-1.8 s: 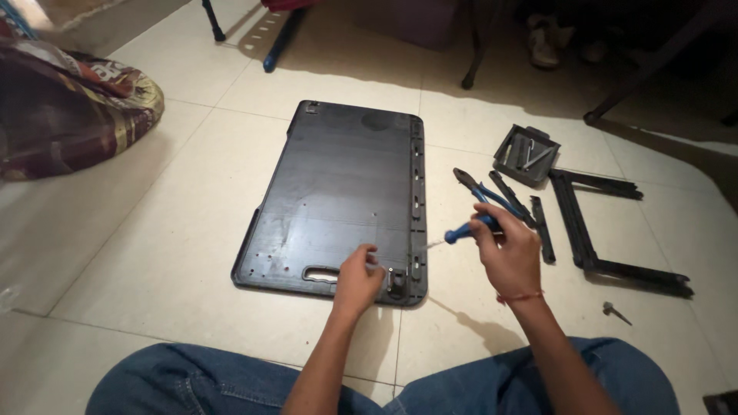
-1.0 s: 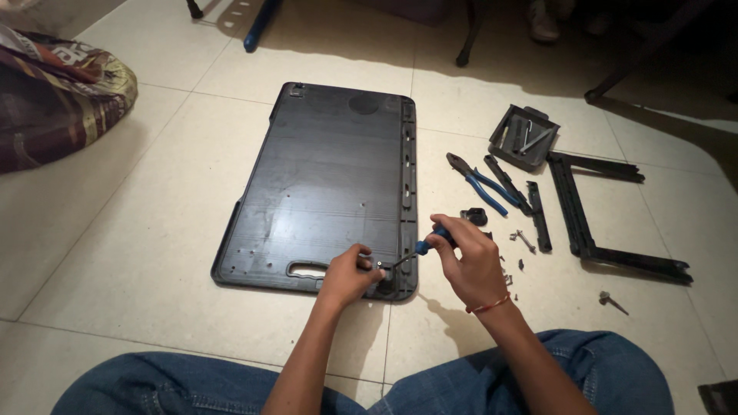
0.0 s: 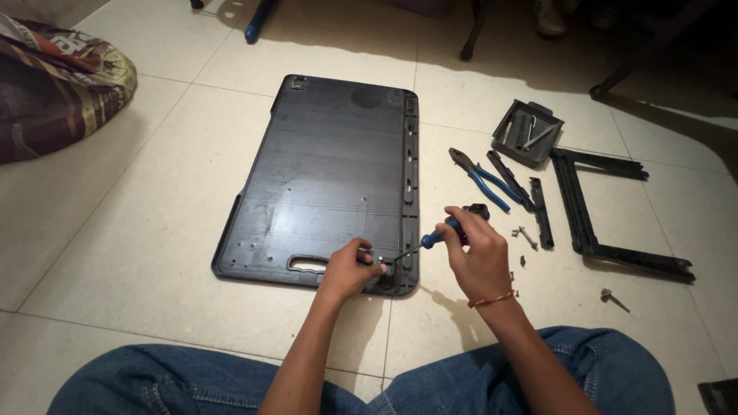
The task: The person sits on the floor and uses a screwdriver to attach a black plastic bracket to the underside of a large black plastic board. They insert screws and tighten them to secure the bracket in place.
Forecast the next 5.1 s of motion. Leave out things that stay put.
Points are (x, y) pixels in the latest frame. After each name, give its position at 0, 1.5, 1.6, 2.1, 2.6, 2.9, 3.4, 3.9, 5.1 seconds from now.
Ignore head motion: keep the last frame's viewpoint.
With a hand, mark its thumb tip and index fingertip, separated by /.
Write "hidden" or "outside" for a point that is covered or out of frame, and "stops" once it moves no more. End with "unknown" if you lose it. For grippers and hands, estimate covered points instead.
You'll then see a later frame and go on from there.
blue-handled screwdriver: (431, 239) (405, 248) (408, 241) (405, 239) (402, 236) (405, 240) (406, 233) (406, 236) (413, 237)
left hand: (385, 271)/(369, 249) (384, 268)/(369, 248) (383, 268)/(369, 248) (409, 258)/(404, 237) (393, 249)/(389, 224) (389, 275)/(377, 255) stops
right hand: (440, 226)/(446, 209) (423, 247)/(399, 238) (409, 244)/(408, 233) (385, 214)/(417, 219) (403, 231)/(416, 224) (390, 216)/(421, 218) (398, 236)/(409, 224) (405, 236)/(401, 221) (404, 236)/(416, 226)

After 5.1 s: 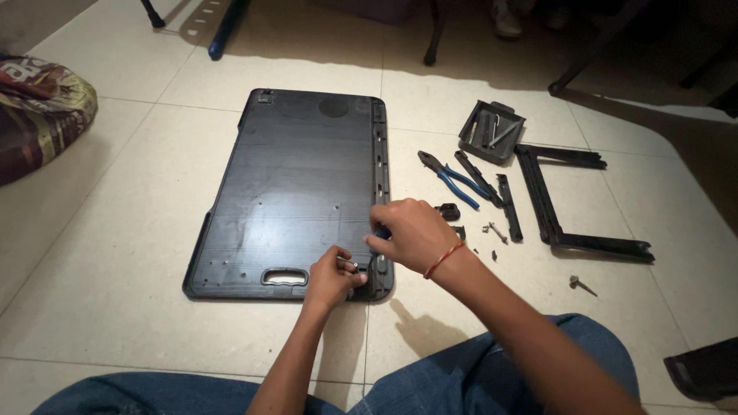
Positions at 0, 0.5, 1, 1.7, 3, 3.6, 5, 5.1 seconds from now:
blue-handled screwdriver: (378, 240) (383, 239) (376, 238) (379, 241) (379, 240) (371, 247) (355, 236) (357, 243)
left hand: (364, 279)/(350, 261) (362, 277)/(349, 259) (369, 275)/(346, 254) (365, 273)/(339, 266) (364, 274)/(338, 268) (365, 274)/(340, 268) (352, 242)/(358, 235) (354, 249)/(360, 241)
right hand: (370, 239)/(381, 229) (382, 237)/(386, 220) (377, 236)/(374, 213) (376, 240)/(377, 219) (378, 241)/(386, 224) (377, 250)/(360, 229) (357, 238)/(339, 217) (364, 240)/(345, 226)

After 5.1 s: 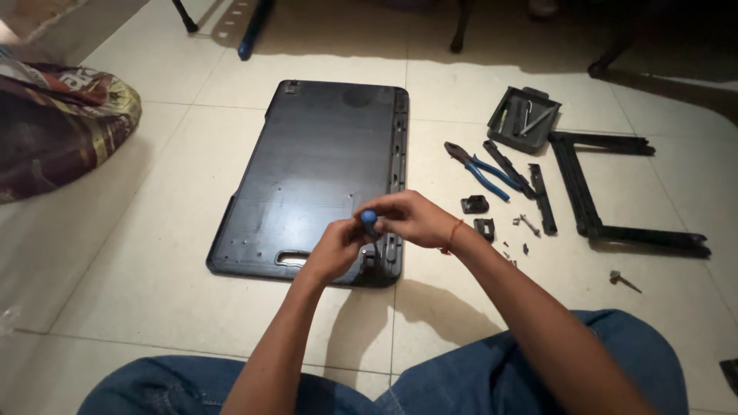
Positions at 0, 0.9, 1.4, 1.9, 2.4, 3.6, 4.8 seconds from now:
blue-handled screwdriver: (371, 229) (377, 226) (384, 231) (373, 228) (381, 227) hidden (396, 238)
left hand: (369, 236)/(375, 228) (374, 236)/(382, 233) (381, 233)/(380, 213) (371, 237)/(377, 226) (372, 270)/(359, 239) (375, 275)/(367, 252) (373, 276)/(367, 251)
right hand: (377, 226)/(358, 212) (378, 221)/(354, 203) (378, 215)/(368, 208) (383, 222)/(361, 209) (384, 225)/(383, 210) (400, 249)/(403, 244) (412, 237)/(407, 237)

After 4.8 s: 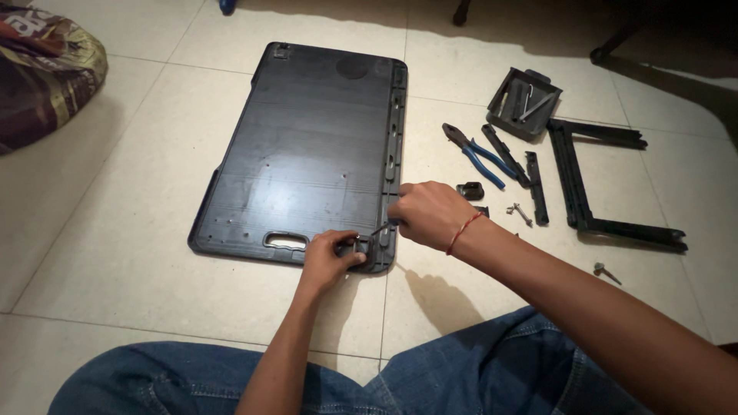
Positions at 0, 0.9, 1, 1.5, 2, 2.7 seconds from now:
blue-handled screwdriver: (390, 224) (382, 224) (381, 222) (377, 210) (372, 196) (366, 217)
left hand: (363, 259)/(357, 233) (363, 259)/(357, 231) (363, 259)/(356, 232) (364, 259)/(357, 234) (361, 263)/(344, 226) (361, 263)/(340, 225)
right hand: (407, 223)/(401, 222) (399, 222)/(398, 225) (400, 218)/(403, 222) (398, 240)/(398, 234) (377, 205)/(373, 195) (376, 220)/(371, 218)

